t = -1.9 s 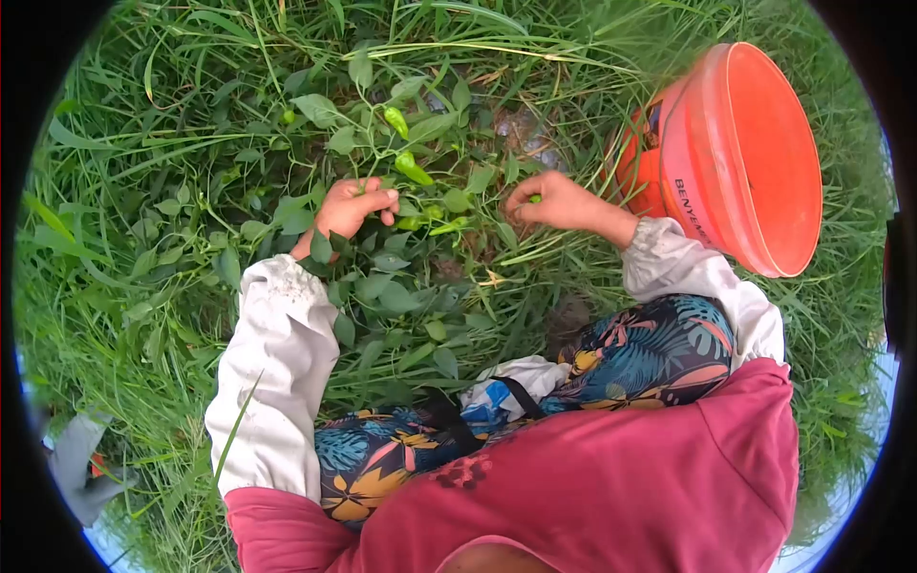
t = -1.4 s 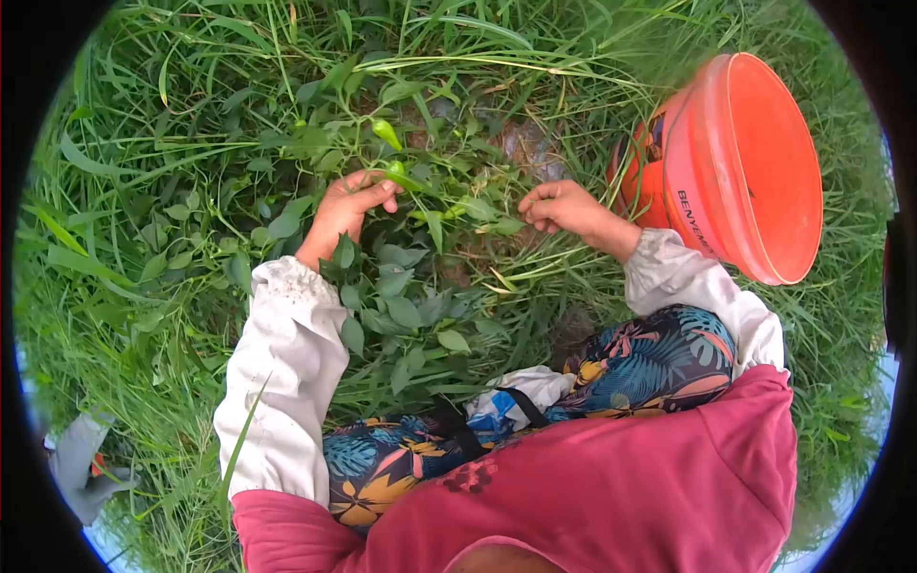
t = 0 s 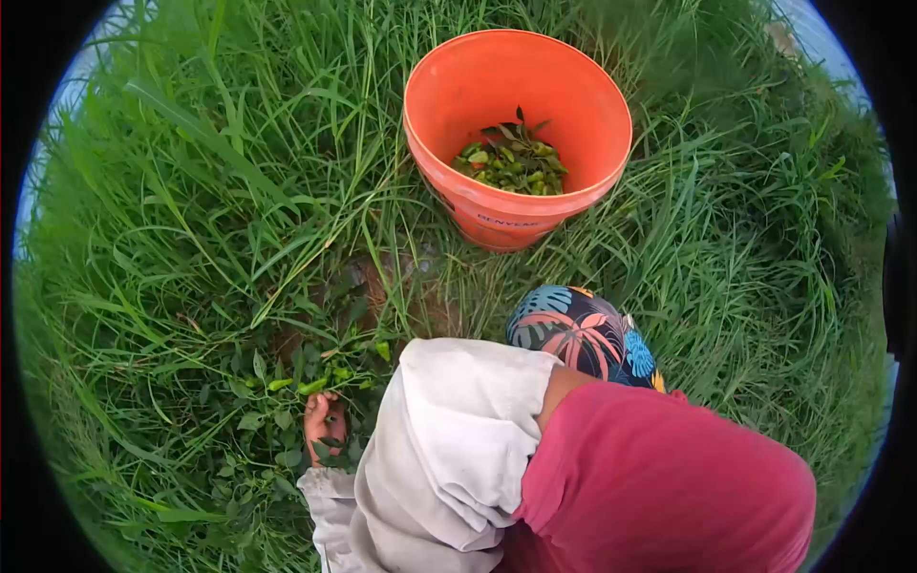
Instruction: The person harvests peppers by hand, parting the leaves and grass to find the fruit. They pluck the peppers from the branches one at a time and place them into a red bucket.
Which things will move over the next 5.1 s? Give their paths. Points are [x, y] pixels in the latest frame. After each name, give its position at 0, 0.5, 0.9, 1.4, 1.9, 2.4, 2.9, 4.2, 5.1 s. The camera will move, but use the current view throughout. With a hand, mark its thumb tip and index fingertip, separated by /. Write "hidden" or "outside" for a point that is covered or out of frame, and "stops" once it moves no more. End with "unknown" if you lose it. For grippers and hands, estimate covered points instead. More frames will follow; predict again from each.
leafy pepper branch: [351, 370] [351, 370] [351, 370] [351, 370] [351, 370] [351, 370] [351, 370] [351, 370] [373, 360]
long green pepper: [311, 385] [311, 385] [311, 385] [311, 385] [311, 385] [329, 370] [343, 362] hidden [358, 299]
small green pepper: [279, 384] [279, 384] [279, 384] [279, 384] [279, 384] [279, 384] [279, 384] [331, 322] [343, 316]
left hand: [319, 397]/[323, 396] [318, 397]/[322, 397] [319, 398]/[322, 397] [318, 397]/[324, 394] [314, 407]/[321, 404] [335, 397]/[338, 387] [327, 400]/[329, 384] [306, 380]/[315, 356] [348, 368]/[348, 365]
right hand: outside outside outside [247, 446]/[261, 497] [301, 344]/[312, 350] [317, 397]/[319, 377] [319, 393]/[330, 397] [311, 331]/[317, 334] [323, 327]/[322, 328]

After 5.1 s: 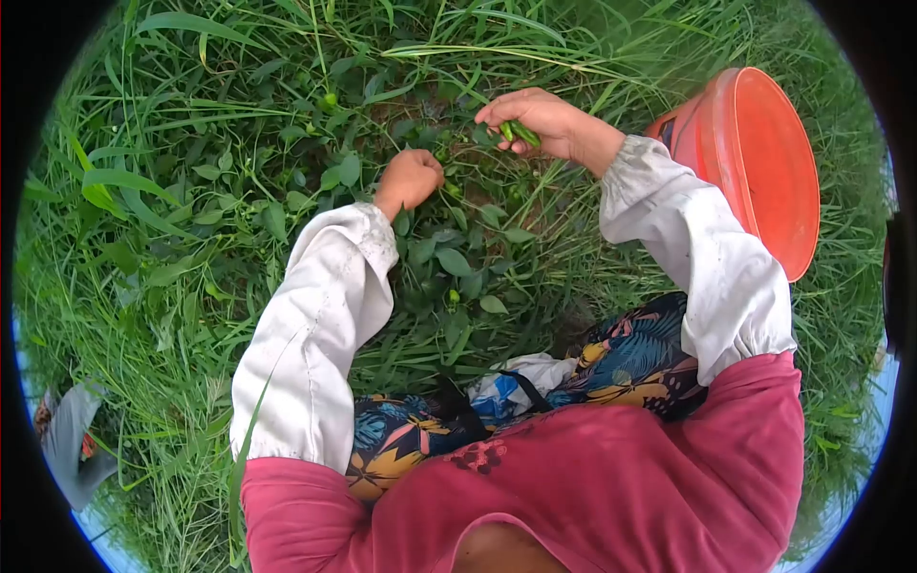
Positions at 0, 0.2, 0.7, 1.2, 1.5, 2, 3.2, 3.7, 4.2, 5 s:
leafy pepper branch: [466, 193] [446, 177] [399, 46] [371, 44] [412, 105] [371, 113] [460, 91] [497, 139] [443, 97] [408, 99]
long green pepper: [524, 133] [535, 115] [516, 103] [584, 78] [638, 65] [743, 53] hidden hidden hidden hidden
small green pepper: [507, 132] [520, 108] hidden hidden hidden hidden hidden hidden hidden hidden
plump green pepper: hidden [427, 199] [349, 43] [387, 69] [435, 108] [723, 21] hidden hidden hidden hidden
pale green pepper: hidden hidden hidden hidden hidden [396, 105] [453, 123] [541, 119] [596, 113] hidden
slender green pepper: hidden hidden hidden hidden hidden [412, 39] [617, 118] [621, 117] [623, 117] hidden
tapered green pepper: hidden hidden [484, 108] [454, 107] [475, 167] [455, 181] [488, 186] [520, 237] [487, 139] hidden
small green pepper: hidden hidden hidden hidden hidden [484, 189] hidden [499, 237] [526, 188] [487, 133]
thin light green pepper: hidden hidden [441, 64] [444, 88] [446, 101] [449, 122] [496, 148] [481, 113] [467, 82] [414, 57]
left hand: [436, 177]/[436, 175] [406, 160]/[404, 162] [307, 102]/[319, 82] [329, 106]/[345, 83] [366, 147]/[393, 122] [326, 133]/[327, 121] [378, 142]/[398, 126] [397, 171]/[428, 153] [354, 124]/[357, 105] [324, 122]/[326, 107]
right hand: [490, 121]/[479, 121] [496, 91]/[491, 97] [488, 78]/[471, 90] [428, 43]/[442, 57] [442, 128]/[447, 104] [740, 11]/[702, 12] [600, 65]/[579, 99] [511, 158]/[524, 128] [582, 67]/[589, 94] [743, 66]/[752, 82]

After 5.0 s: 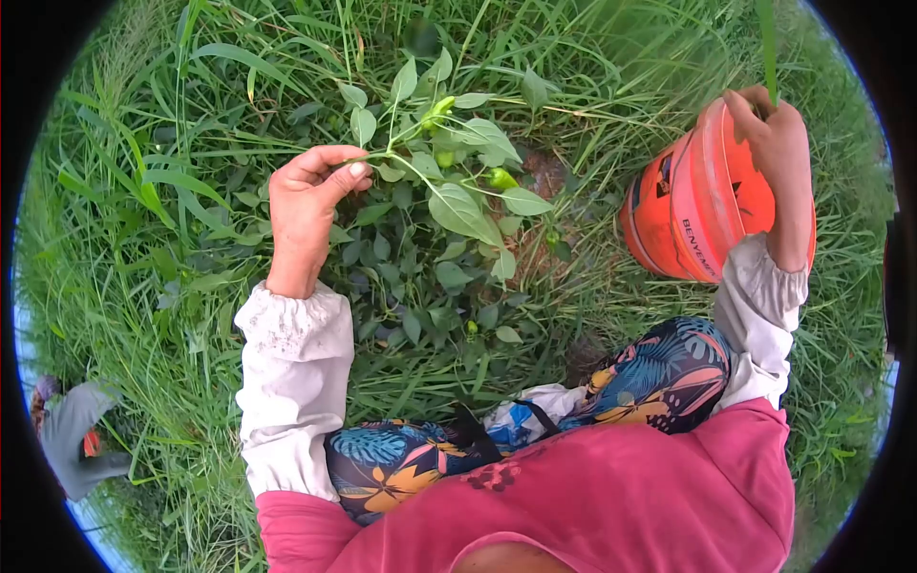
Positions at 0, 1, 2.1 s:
leafy pepper branch: [437, 155] [447, 143] [328, 95]
small green pepper: [502, 179] [606, 157] hidden
thin light green pepper: [437, 110] [397, 93] [701, 79]
right hand: [727, 97]/[738, 110] [601, 110]/[594, 127] [703, 92]/[700, 80]

